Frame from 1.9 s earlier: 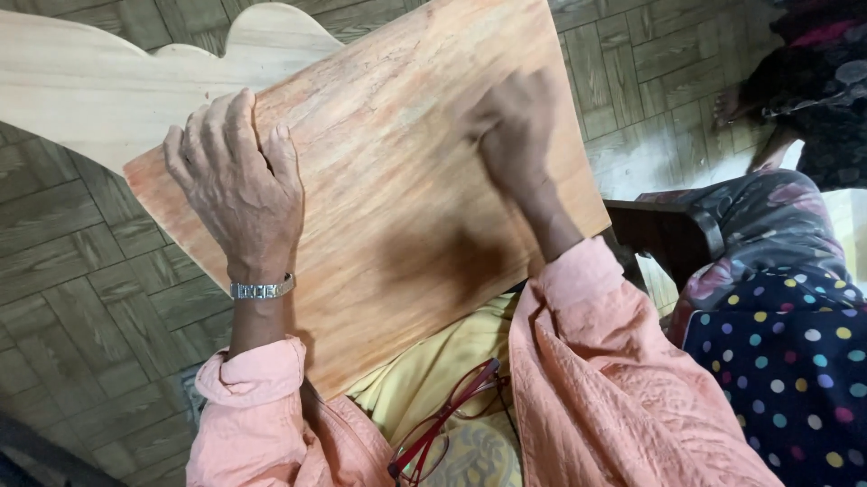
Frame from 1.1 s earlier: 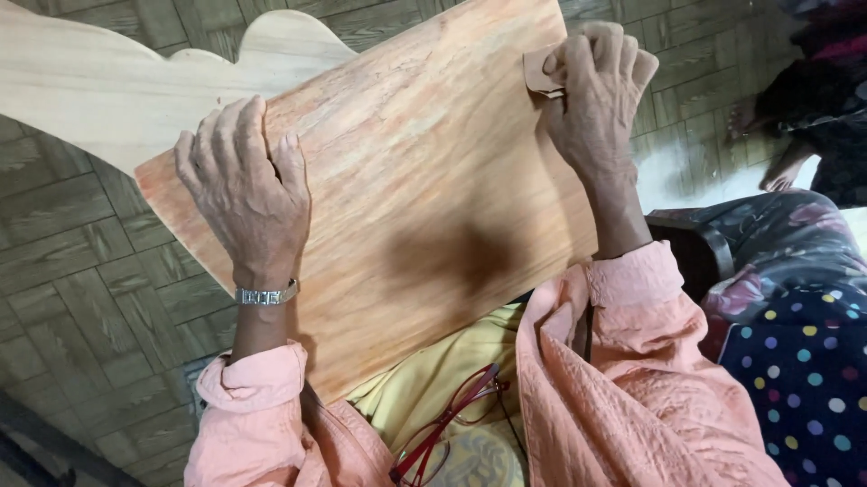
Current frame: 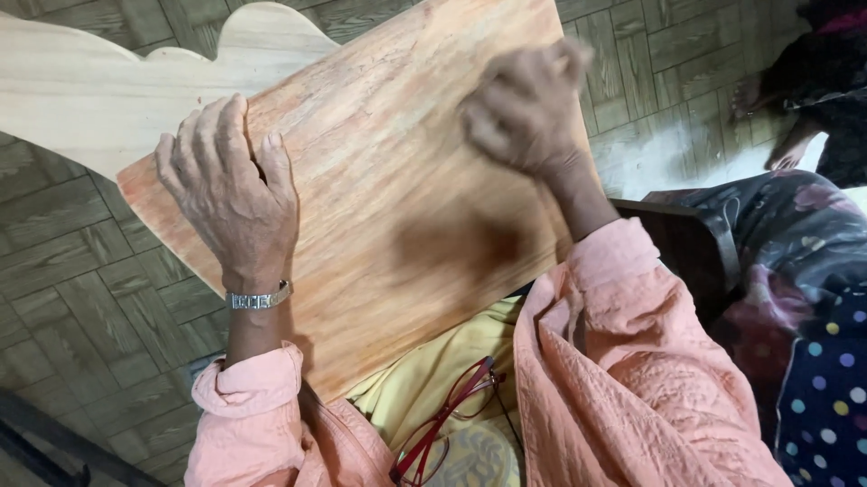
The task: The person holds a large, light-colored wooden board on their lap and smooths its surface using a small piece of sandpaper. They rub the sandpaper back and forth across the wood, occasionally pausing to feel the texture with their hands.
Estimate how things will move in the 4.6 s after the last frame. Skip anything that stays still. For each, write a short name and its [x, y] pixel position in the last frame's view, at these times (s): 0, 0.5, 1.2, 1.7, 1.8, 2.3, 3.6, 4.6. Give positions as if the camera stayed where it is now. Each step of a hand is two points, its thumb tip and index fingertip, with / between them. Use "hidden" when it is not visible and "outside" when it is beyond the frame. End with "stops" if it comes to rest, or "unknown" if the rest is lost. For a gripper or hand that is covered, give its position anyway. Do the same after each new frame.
large reddish wooden board: [379, 192] [381, 194] [381, 194] [380, 192] [378, 189] [381, 191] [379, 187] [394, 183]
small folded brown sandpaper: [542, 70] [572, 56] [581, 59] [603, 61] [564, 99] [607, 72] [660, 64] [615, 66]
right hand: [475, 100]/[486, 105] [495, 69]/[525, 86] [517, 75]/[547, 81] [542, 67]/[576, 84] [499, 119]/[534, 128] [540, 87]/[572, 97] [652, 41]/[641, 76] [553, 84]/[585, 68]

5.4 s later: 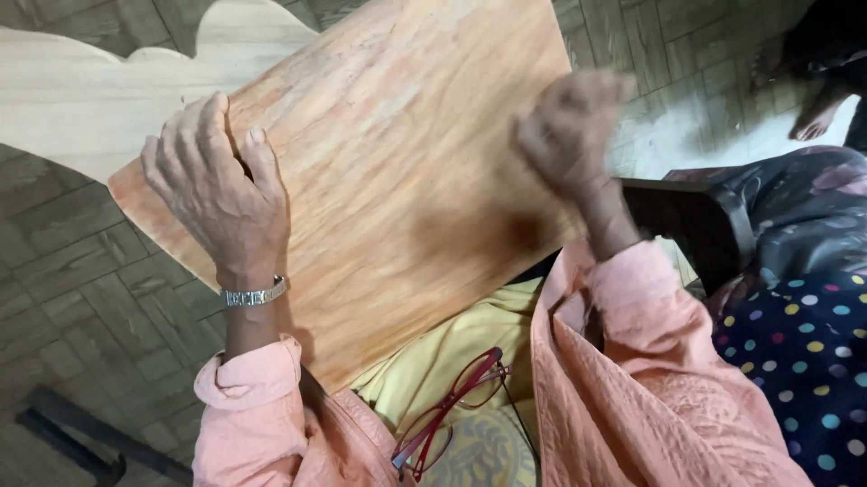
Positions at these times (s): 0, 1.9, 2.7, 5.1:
small folded brown sandpaper: [585, 100] [589, 150] [502, 249] [603, 75]
right hand: [518, 119]/[563, 113] [518, 164]/[550, 171] [471, 279]/[477, 266] [539, 94]/[569, 103]

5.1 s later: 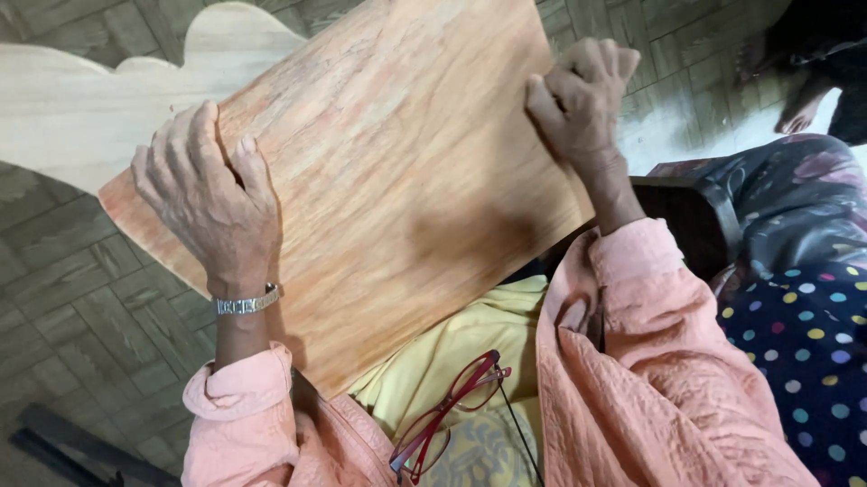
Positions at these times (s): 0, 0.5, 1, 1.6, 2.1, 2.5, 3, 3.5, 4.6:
large reddish wooden board: [366, 176] [375, 173] [367, 196] [372, 206] [360, 215] [353, 212] [350, 199] [356, 201] [363, 170]
small folded brown sandpaper: [593, 72] outside [512, 4] outside outside outside hidden hidden [386, 12]
left hand: [239, 135]/[212, 107] [239, 134]/[209, 104] [263, 98]/[246, 78] [289, 68]/[272, 90] [317, 74]/[275, 107] [316, 82]/[274, 112] [311, 69]/[273, 95] [294, 66]/[266, 91] [304, 58]/[295, 78]
right hand: [531, 92]/[561, 101] [483, 28]/[521, 46] [441, 39]/[476, 51] outside outside outside outside outside [362, 37]/[369, 41]

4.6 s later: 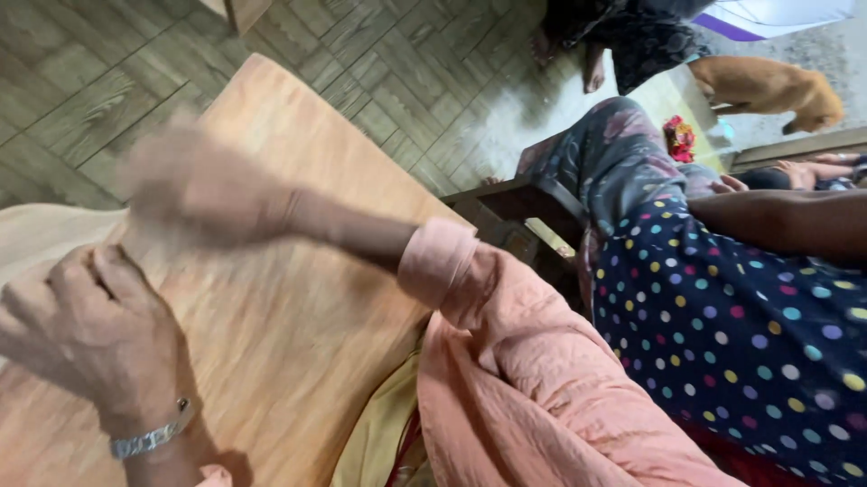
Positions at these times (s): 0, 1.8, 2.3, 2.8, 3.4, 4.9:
large reddish wooden board: [217, 311] [247, 308] [242, 318] [232, 330] [249, 319] [252, 321]
small folded brown sandpaper: [165, 169] hidden hidden hidden [200, 207] hidden
left hand: [95, 243]/[96, 262] [187, 366]/[112, 350] [186, 364]/[104, 348] [175, 374]/[103, 357] [183, 368]/[110, 353] [204, 365]/[142, 349]
right hand: [149, 202]/[160, 200] [218, 65]/[244, 77] [250, 61]/[274, 56] [234, 75]/[266, 64] [185, 216]/[233, 215] unknown

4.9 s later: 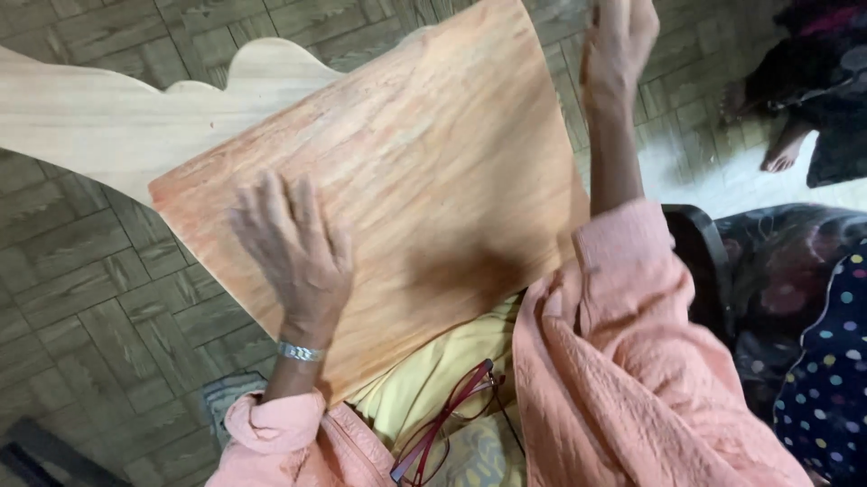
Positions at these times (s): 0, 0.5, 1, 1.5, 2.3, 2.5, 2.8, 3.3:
large reddish wooden board: [393, 203] [404, 195] [404, 195] [404, 195] [404, 195] [404, 195] [413, 197] [413, 197]
small folded brown sandpaper: hidden [386, 228] [328, 278] [282, 287] [391, 162] [461, 74] [520, 24] [428, 140]
left hand: [350, 215]/[320, 176] [411, 262]/[378, 221] [341, 285]/[315, 264] [297, 300]/[266, 272] [415, 211]/[389, 169] [346, 170]/[304, 121] [298, 122]/[263, 97] [286, 126]/[265, 113]

